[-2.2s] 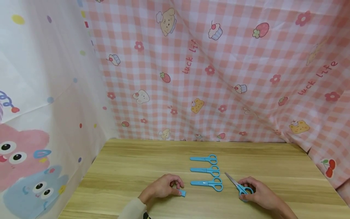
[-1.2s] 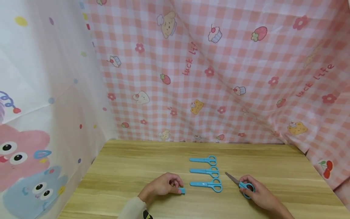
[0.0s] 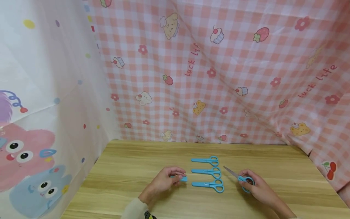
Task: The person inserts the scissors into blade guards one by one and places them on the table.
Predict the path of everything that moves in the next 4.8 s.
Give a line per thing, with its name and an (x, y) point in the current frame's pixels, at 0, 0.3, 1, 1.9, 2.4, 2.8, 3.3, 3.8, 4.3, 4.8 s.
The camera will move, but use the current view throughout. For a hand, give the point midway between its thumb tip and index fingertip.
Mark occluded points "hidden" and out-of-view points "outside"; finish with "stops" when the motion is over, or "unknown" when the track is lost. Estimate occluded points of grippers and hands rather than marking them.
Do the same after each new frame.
blue-handled scissors: (241, 178) (239, 178) (232, 177) (224, 177) (220, 178) (220, 178) (218, 180) stops
blue plastic blade guard: (181, 178) (181, 177) (184, 176) (188, 174) (189, 174) (190, 175) (192, 176) stops
left hand: (183, 171) (183, 171) (185, 172) (188, 170) (189, 169) (191, 170) (192, 171) stops
right hand: (234, 174) (233, 174) (227, 175) (220, 175) (218, 176) (217, 176) (215, 178) stops

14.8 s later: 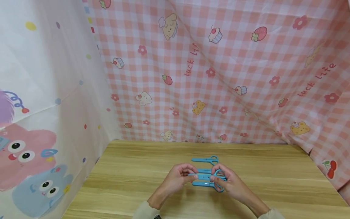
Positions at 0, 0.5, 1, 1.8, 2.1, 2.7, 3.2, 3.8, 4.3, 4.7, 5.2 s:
blue-handled scissors: (211, 178) (211, 178) (213, 180) (215, 184) (215, 186) (216, 188) (217, 191) (217, 197) (216, 200) stops
blue plastic blade guard: (201, 176) (201, 177) (202, 180) (204, 183) (205, 184) (205, 187) (206, 190) (206, 196) (206, 198) stops
left hand: (196, 171) (196, 172) (197, 175) (199, 178) (199, 179) (199, 181) (200, 184) (199, 188) (198, 191) stops
right hand: (208, 174) (209, 174) (211, 176) (213, 180) (213, 182) (215, 183) (217, 183) (218, 189) stops

